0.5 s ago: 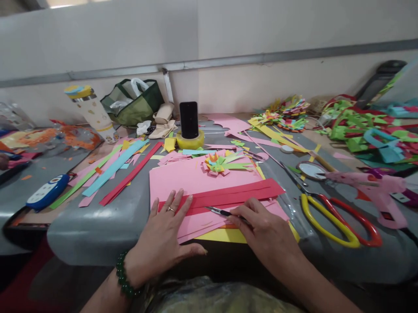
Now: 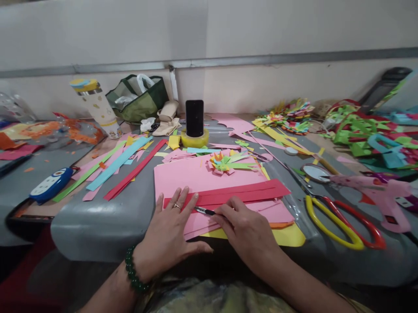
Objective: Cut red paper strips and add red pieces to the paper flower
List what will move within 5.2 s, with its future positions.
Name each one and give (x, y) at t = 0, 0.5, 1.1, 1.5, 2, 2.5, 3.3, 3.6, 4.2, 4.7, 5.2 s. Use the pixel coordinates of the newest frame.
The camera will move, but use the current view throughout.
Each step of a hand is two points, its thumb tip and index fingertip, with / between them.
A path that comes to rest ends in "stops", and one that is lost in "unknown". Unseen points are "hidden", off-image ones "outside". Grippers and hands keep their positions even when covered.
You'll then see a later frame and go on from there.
black craft knife: (210, 213) (202, 212) (187, 212) (181, 217) (336, 198) hidden hidden (320, 207) stops
wide red paper strip: (227, 192) (227, 192) (228, 191) (232, 192) (234, 193) (241, 192) (233, 193) (241, 192) (228, 196) stops
narrow red paper strips: (229, 199) (231, 198) (229, 199) (233, 200) (236, 202) (246, 200) (237, 203) (237, 204) (147, 150) (135, 168) (135, 168)
left hand: (213, 248)/(198, 196) (186, 259)/(184, 195) (187, 264)/(186, 197) (188, 256)/(185, 196) (211, 209)/(207, 190) (218, 204)/(212, 197) (216, 203)/(214, 201) (215, 206)/(220, 192) (164, 155)/(153, 166) (178, 177)/(175, 170) (197, 208)/(202, 213)
right hand: (218, 213)/(220, 219) (211, 212)/(214, 217) (191, 210)/(193, 213) (186, 215)/(188, 218) (328, 196)/(323, 192) (276, 191)/(275, 185) (270, 205)/(272, 206) (280, 209)/(274, 212) (288, 191)/(280, 185) (240, 206)/(236, 203) (233, 208)/(230, 211)

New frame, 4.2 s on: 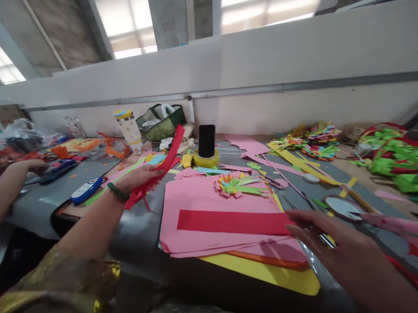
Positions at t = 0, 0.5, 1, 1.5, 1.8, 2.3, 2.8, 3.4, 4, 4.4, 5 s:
wide red paper strip: (232, 222) (232, 225) (234, 222) (218, 221) (216, 221) (218, 217) (223, 220) (219, 221) (216, 221) (217, 222) (217, 225)
narrow red paper strips: (160, 170) (150, 181) stops
left hand: (173, 175)/(164, 183) (184, 197)/(183, 189) (199, 230)/(205, 236) (203, 229)/(206, 232) (206, 228)/(209, 232) (204, 222)/(206, 226) (213, 223)/(213, 229) (193, 218)/(193, 227) (185, 212)/(182, 216) (182, 212)/(180, 218) (208, 232)/(210, 201)
right hand: (293, 225)/(287, 217) (243, 235)/(239, 231) (237, 236)/(233, 239) (233, 234)/(229, 236) (228, 228)/(226, 232) (233, 222)/(230, 229) (233, 221)/(234, 229) (249, 223)/(245, 230) (254, 224)/(259, 221) (257, 227)/(262, 225) (255, 232)/(253, 236)

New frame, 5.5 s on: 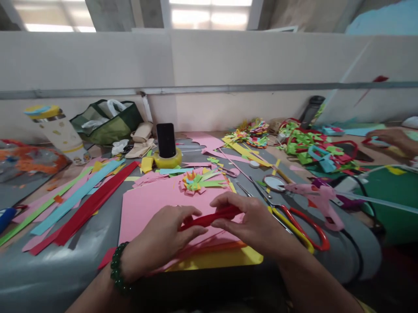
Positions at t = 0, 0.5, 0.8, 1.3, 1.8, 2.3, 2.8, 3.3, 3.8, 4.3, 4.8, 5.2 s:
wide red paper strip: (196, 224) (205, 216) (202, 212) (197, 199) (196, 197) (193, 198) (191, 198) (190, 200) (179, 212) (179, 212) (182, 212) (191, 211)
left hand: (204, 228)/(201, 218) (205, 220)/(201, 236) (181, 225)/(179, 237) (149, 214)/(147, 211) (142, 204)/(139, 216) (138, 203)/(134, 219) (134, 203)/(130, 221) (130, 204)/(122, 225) (134, 213)/(123, 228) (137, 214)/(132, 216) (141, 232)/(165, 221) (178, 239)/(187, 216)
right hand: (214, 219)/(212, 208) (225, 203)/(227, 191) (243, 192)/(246, 182) (250, 186)/(256, 174) (244, 187)/(250, 176) (242, 189)/(246, 178) (238, 189)/(242, 180) (235, 190)/(240, 182) (222, 198)/(227, 194) (222, 202)/(223, 198) (222, 203)/(219, 193) (223, 204)/(218, 193)

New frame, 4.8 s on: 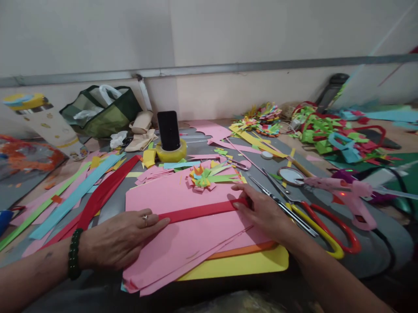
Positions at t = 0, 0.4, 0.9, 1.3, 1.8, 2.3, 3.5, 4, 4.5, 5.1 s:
black craft knife: (299, 221) (299, 221) (299, 221) (299, 221) (299, 221) (299, 221) (299, 221) (291, 212) (328, 227) (285, 240)
wide red paper strip: (193, 212) (203, 211) (222, 206) (231, 206) (191, 211) (194, 210) (187, 216) (187, 220) (186, 221) (182, 224)
left hand: (149, 235)/(174, 222) (190, 245)/(198, 216) (234, 261)/(232, 210) (247, 265)/(244, 209) (210, 274)/(196, 209) (168, 275)/(149, 221) (210, 262)/(196, 218) (228, 223)/(222, 199) (223, 219)/(225, 225) (237, 245)/(236, 213)
right hand: (236, 201)/(232, 189) (237, 203)/(231, 189) (239, 204)/(232, 187) (244, 196)/(235, 187) (242, 193)/(236, 184) (238, 192)/(236, 184) (239, 199)/(234, 187) (284, 209)/(284, 211) (315, 226)/(308, 218) (288, 241)/(276, 235)

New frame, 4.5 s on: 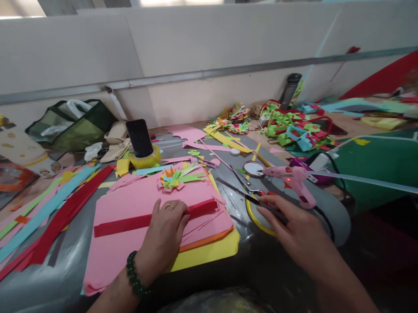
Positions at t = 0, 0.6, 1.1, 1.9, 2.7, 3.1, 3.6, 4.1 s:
black craft knife: (266, 207) (237, 224) (231, 226) (227, 219) (227, 222) (220, 223) (226, 217) (220, 220)
wide red paper strip: (149, 220) (145, 224) (145, 224) (141, 228) (145, 227) (145, 227) (158, 224) (149, 228)
left hand: (185, 214)/(189, 219) (197, 236)/(199, 207) (205, 252)/(201, 209) (194, 253)/(182, 210) (206, 274)/(191, 211) (206, 272)/(191, 211) (220, 251)/(200, 202) (194, 261)/(182, 211)
right hand: (260, 208)/(257, 202) (241, 225)/(234, 221) (241, 228)/(232, 226) (234, 219)/(225, 218) (232, 222)/(226, 223) (226, 224)/(220, 225) (231, 217)/(223, 215) (227, 220)/(220, 220)

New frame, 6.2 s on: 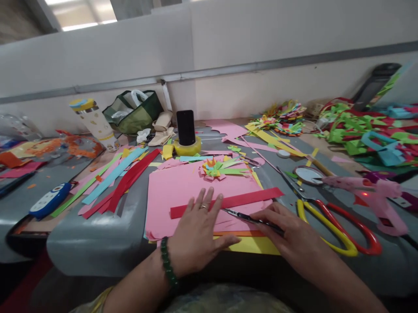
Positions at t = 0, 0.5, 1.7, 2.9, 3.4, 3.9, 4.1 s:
black craft knife: (250, 218) (240, 222) (197, 225) (303, 195) stops
wide red paper strip: (225, 203) hidden (224, 202) (221, 201) (207, 205) (203, 199) (203, 200)
right hand: (258, 222)/(251, 221) (250, 225)/(242, 227) (206, 226)/(197, 231) (255, 203)/(251, 205) (235, 204)/(240, 209) (238, 196)/(237, 206) (238, 196)/(241, 205)

